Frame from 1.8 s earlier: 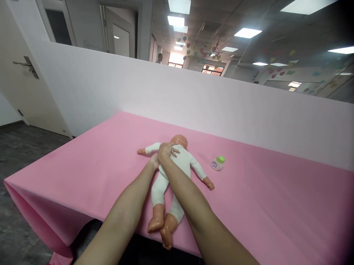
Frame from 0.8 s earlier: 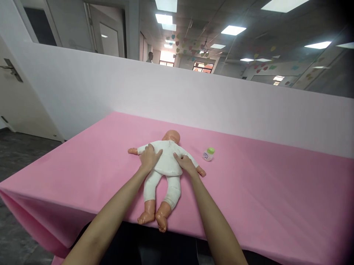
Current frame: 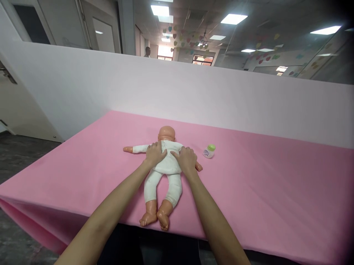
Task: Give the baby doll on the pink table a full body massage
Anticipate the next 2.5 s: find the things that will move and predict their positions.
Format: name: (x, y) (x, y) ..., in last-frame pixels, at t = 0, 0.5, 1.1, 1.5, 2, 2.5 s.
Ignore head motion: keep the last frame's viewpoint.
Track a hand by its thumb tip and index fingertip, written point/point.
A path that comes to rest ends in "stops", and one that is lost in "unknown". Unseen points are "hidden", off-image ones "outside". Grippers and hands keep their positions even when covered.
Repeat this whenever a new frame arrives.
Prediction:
left hand: (165, 149)/(161, 143) (165, 151)/(164, 144) (202, 143)/(208, 146) (201, 144)/(207, 145) unknown
right hand: (171, 152)/(178, 151) (168, 152)/(168, 146) (218, 154)/(214, 144) (213, 154)/(210, 145) (183, 150)/(189, 134) (164, 148)/(171, 130)

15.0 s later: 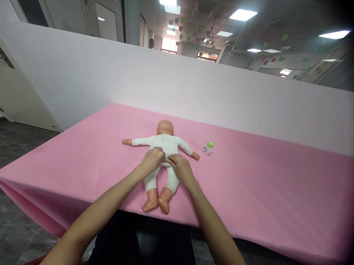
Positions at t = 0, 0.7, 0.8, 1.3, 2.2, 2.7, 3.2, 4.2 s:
left hand: (165, 159)/(165, 161) (160, 143)/(163, 145) (159, 141)/(161, 143) (160, 140)/(161, 144) (162, 144)/(163, 149) (166, 150)/(164, 154) (164, 149)/(163, 153) unknown
right hand: (170, 159)/(169, 164) (172, 144)/(168, 143) (171, 141)/(167, 140) (172, 142)/(168, 145) (170, 147)/(166, 151) unknown

